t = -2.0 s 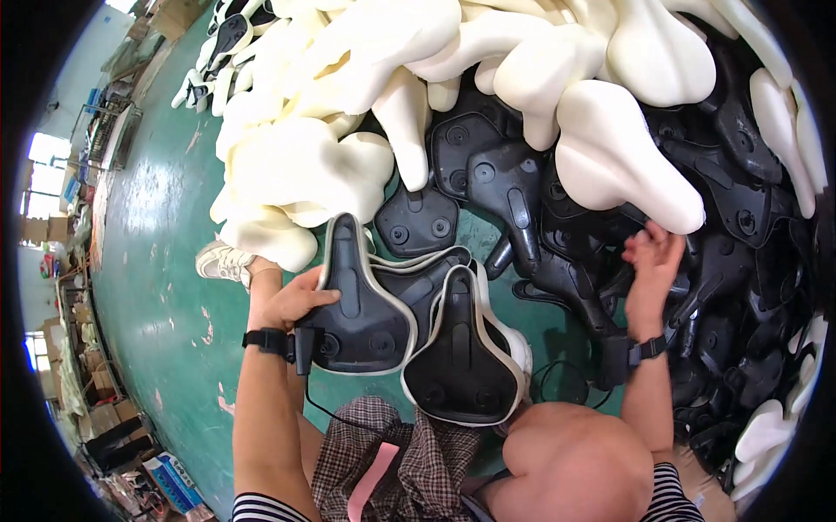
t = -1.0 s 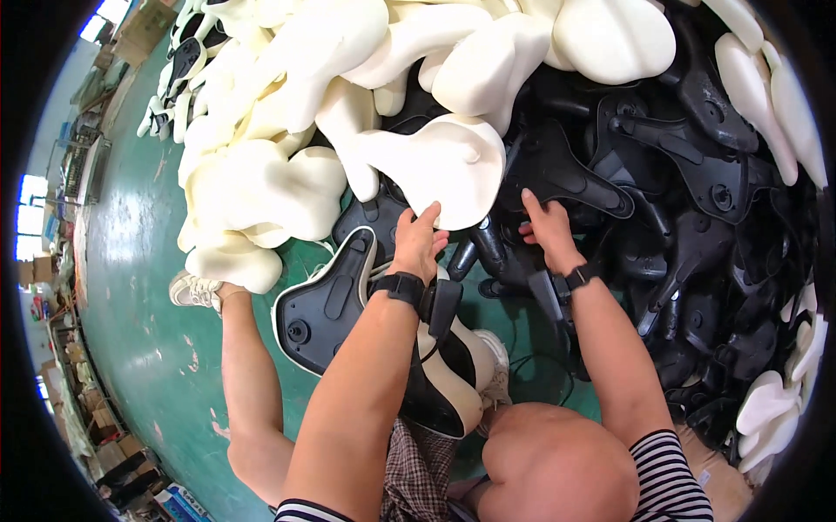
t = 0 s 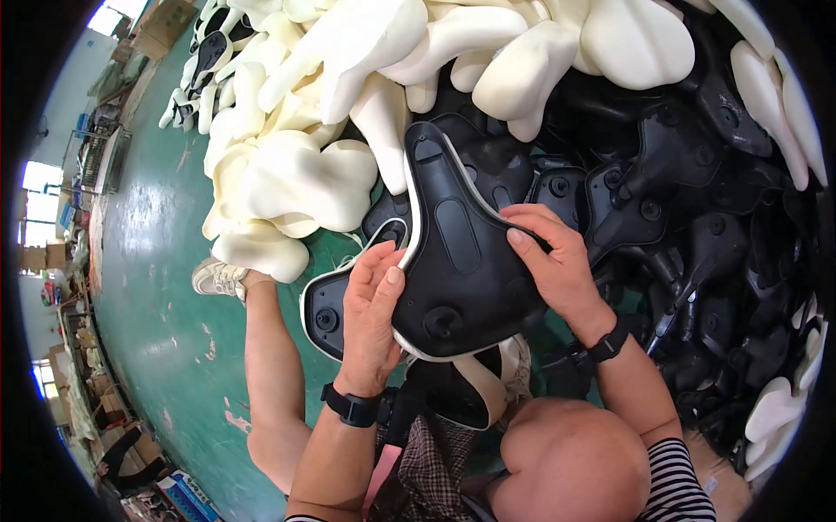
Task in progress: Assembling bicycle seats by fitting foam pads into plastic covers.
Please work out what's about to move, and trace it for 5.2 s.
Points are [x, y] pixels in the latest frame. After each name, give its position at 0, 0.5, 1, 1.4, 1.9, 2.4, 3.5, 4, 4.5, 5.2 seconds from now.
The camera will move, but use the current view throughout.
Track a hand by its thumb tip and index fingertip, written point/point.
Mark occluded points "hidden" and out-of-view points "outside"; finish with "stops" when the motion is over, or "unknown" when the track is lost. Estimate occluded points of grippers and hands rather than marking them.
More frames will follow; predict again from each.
stack of assembled seats: [460, 385] [460, 385] [460, 385] [460, 385] [460, 385] [460, 385] [472, 355] [469, 360] [460, 379] hidden
white foam pad: [447, 268] [448, 254] [451, 305] [451, 312] [432, 284] [434, 281] [381, 366] [378, 347] [355, 366] hidden
black plastic seat shell: [457, 268] [451, 254] [450, 313] [449, 318] [432, 287] [434, 286] [380, 370] [368, 358] [348, 377] hidden
left hand: [392, 265]/[397, 244] [382, 265]/[390, 246] [392, 233]/[366, 192] [392, 246]/[370, 216] [393, 283]/[406, 269] [394, 285]/[416, 277] [347, 347]/[354, 341] [335, 336]/[337, 316] [300, 368]/[310, 338] unknown
right hand: [513, 236]/[508, 225] [515, 224]/[515, 206] [510, 281]/[507, 259] [507, 282]/[505, 259] [501, 273]/[492, 230] [515, 250]/[485, 223] [495, 371]/[493, 317] [495, 363]/[489, 320] [502, 369]/[472, 314] unknown

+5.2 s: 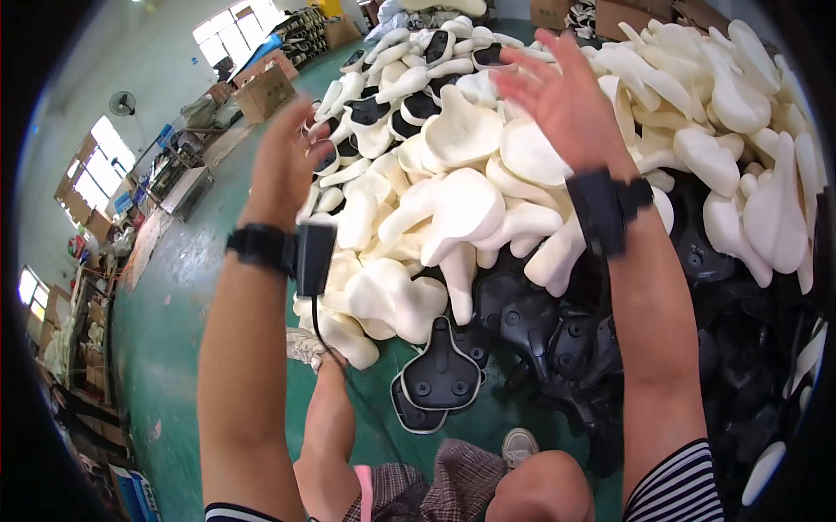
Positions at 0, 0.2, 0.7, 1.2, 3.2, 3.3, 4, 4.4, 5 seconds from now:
assembled black and white seat: [440, 372] [440, 372] [446, 371] [446, 117] hidden hidden hidden hidden hidden
assembled black and white seat: [415, 412] [415, 412] [432, 424] [366, 187] hidden hidden hidden hidden hidden
white foam pad: [396, 298] [396, 298] [396, 298] [396, 298] [504, 367] [502, 365] [489, 412] [503, 362] [508, 353]
black plastic seat shell: hidden hidden hidden hidden [572, 342] [572, 342] [578, 329] [506, 363] [510, 354]
left hand: [288, 108]/[303, 112] [358, 288]/[359, 290] [414, 411]/[414, 412] [290, 224]/[309, 216] [499, 364]/[487, 343] [495, 364]/[483, 340] [471, 384]/[461, 382] [463, 351]/[471, 352] [468, 345]/[480, 341]
right hand: [562, 56]/[528, 55] [520, 303]/[513, 300] [476, 385]/[486, 370] [550, 184]/[535, 169] [609, 358]/[613, 357] [601, 364]/[607, 367] [615, 334]/[617, 320] [550, 347]/[547, 340] [548, 339]/[546, 331]

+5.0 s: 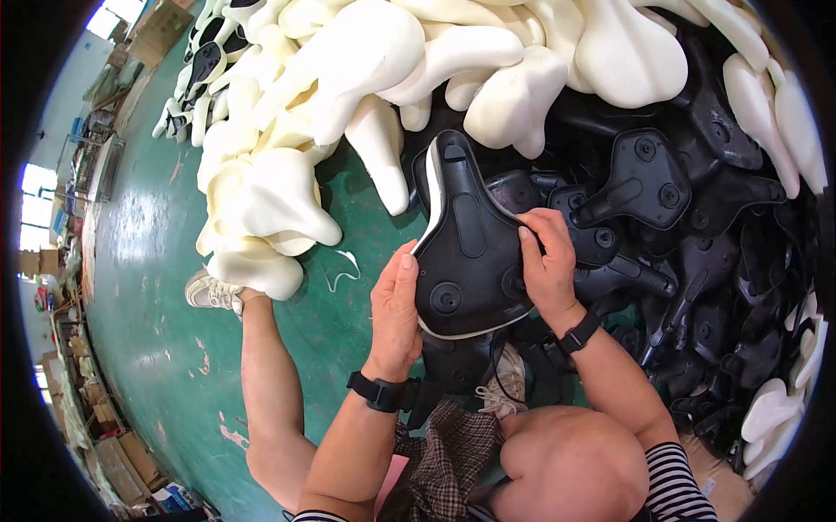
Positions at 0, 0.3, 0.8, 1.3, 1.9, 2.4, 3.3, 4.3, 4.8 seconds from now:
white foam pad: [466, 258] [457, 251] [411, 330] [393, 335] [408, 303] [402, 301] [326, 358] stops
black plastic seat shell: [470, 258] [459, 252] [441, 326] [425, 332] [418, 304] [398, 304] [326, 358] stops
white foam pad: [283, 196] [283, 196] [283, 196] [283, 196] [283, 196] [283, 196] [283, 196] [437, 361] [429, 292]
black plastic seat shell: [457, 363] [457, 363] hidden hidden hidden hidden [454, 345] [495, 275] [457, 282]
left hand: [402, 256]/[422, 243] [390, 258]/[409, 240] [387, 255]/[367, 223] [380, 262]/[367, 237] [396, 280]/[402, 270] [383, 285]/[414, 280] [312, 278]/[289, 273] [414, 349]/[392, 337] [388, 295]/[411, 291]
right hand: [525, 231]/[521, 219] [512, 235]/[521, 218] [515, 296]/[518, 264] [511, 301]/[516, 266] [489, 271]/[491, 237] [495, 280]/[485, 235] [501, 318]/[489, 296] [540, 280]/[535, 266] [519, 259]/[514, 248]

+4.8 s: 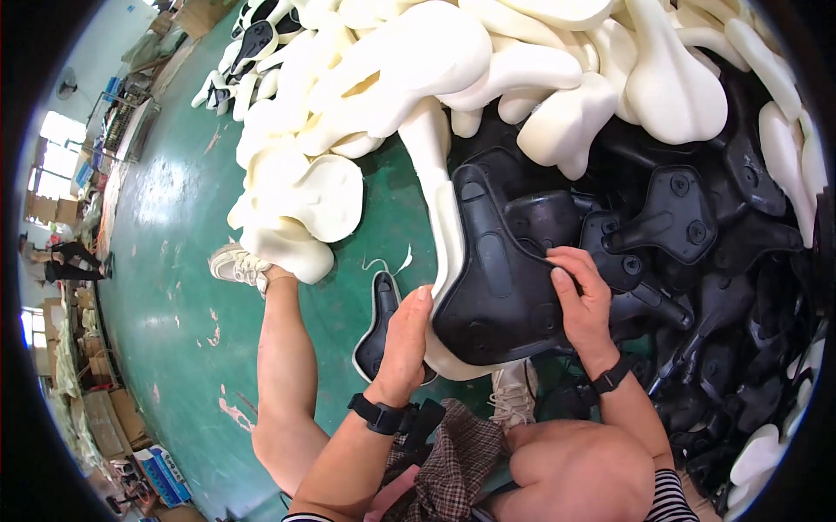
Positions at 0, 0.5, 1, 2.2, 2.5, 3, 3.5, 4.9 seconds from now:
white foam pad: [464, 294] [479, 292] [468, 322] [387, 339] stops
black plastic seat shell: [499, 287] [483, 292] [471, 325] [386, 341] stops
white foam pad: [289, 249] [289, 249] [289, 249] [298, 244] [276, 230] [288, 255] [316, 230] [500, 297]
black plastic seat shell: [610, 251] [610, 251] [610, 251] [611, 255] [540, 268] [542, 293] [541, 260] [504, 297]
left hand: [424, 292]/[444, 291] [427, 277]/[451, 279] [407, 243]/[387, 216] [288, 276]/[272, 262] [270, 216]/[268, 212] [258, 253]/[252, 233] [299, 194]/[275, 177] [465, 279]/[475, 272]
right hand: [555, 273]/[550, 263] [529, 269]/[541, 243] [538, 307]/[542, 275] [570, 287]/[560, 260] [533, 288]/[548, 250] [567, 296]/[570, 285] [586, 261]/[585, 248] [549, 276]/[545, 264]

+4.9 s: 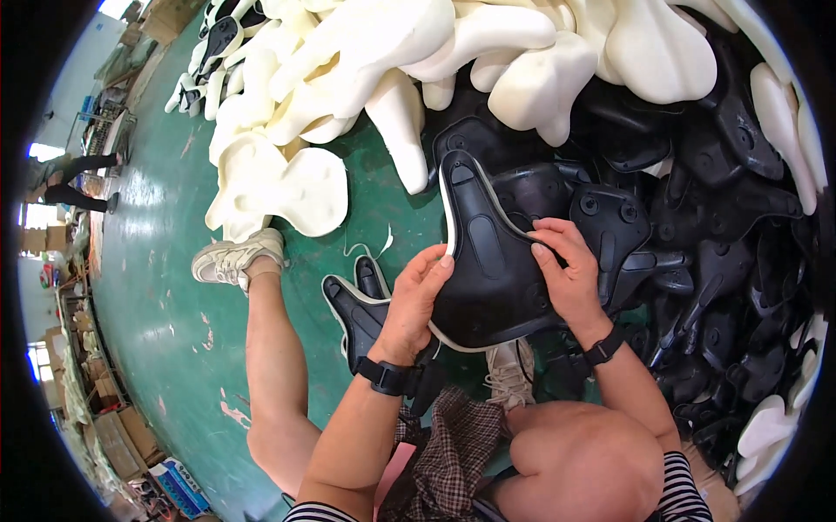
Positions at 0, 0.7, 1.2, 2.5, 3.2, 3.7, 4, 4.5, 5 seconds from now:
white foam pad: [486, 274] [474, 315] [465, 316] [379, 342] stops
black plastic seat shell: [490, 274] [473, 318] [463, 319] [363, 346] stops
white foam pad: [385, 37] [385, 37] [385, 37] [385, 37] [430, 174] [419, 202] [428, 206] [380, 211] [472, 251]
black plastic seat shell: hidden hidden hidden hidden hidden hidden [581, 291] [616, 215] [512, 251]
left hand: [447, 258]/[458, 249] [410, 230]/[384, 193] [402, 232]/[392, 217] [375, 216]/[375, 219] [463, 195]/[478, 173] [466, 191]/[436, 166] [408, 202]/[384, 190] [330, 218]/[332, 207] [426, 248]/[449, 239]
right hand: [537, 249]/[532, 236] [522, 294]/[527, 261] [516, 297]/[520, 263] [575, 306]/[574, 297] [600, 239]/[590, 220] unknown

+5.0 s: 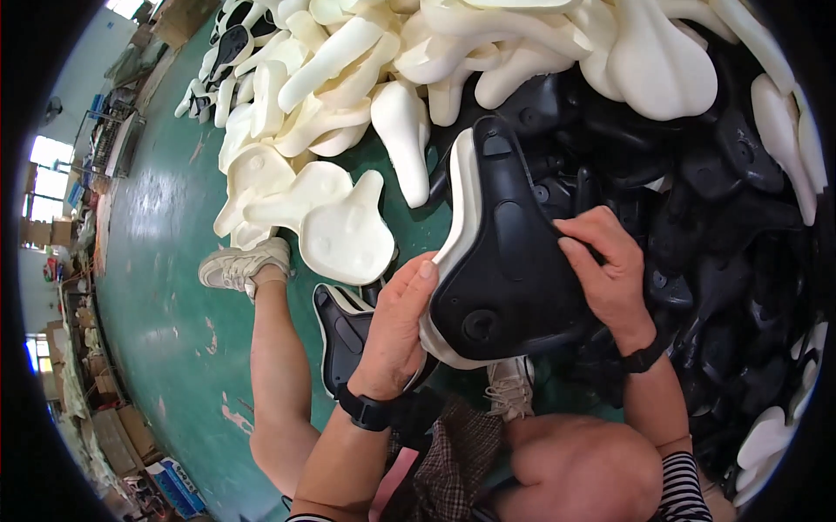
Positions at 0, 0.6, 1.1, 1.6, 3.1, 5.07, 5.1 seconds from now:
white foam pad: [350, 342] [350, 342] [350, 342] [350, 342] [400, 347] hidden hidden
black plastic seat shell: [347, 345] [347, 345] [347, 345] [347, 345] [395, 349] hidden hidden
white foam pad: [470, 268] [489, 257] [462, 319] [450, 322] [369, 309] hidden hidden
black plastic seat shell: [509, 268] [488, 258] [473, 321] [464, 325] hidden hidden hidden
left hand: [427, 264]/[450, 255] [422, 257]/[450, 242] [395, 246]/[374, 212] [382, 245]/[363, 228] [343, 352]/[361, 355] [410, 285]/[407, 276] [421, 291]/[417, 282]
right hand: [571, 243]/[565, 226] [555, 243]/[554, 220] [553, 287]/[539, 256] [536, 291]/[529, 258] [455, 307]/[419, 291] [578, 301]/[583, 289] [579, 301]/[585, 288]

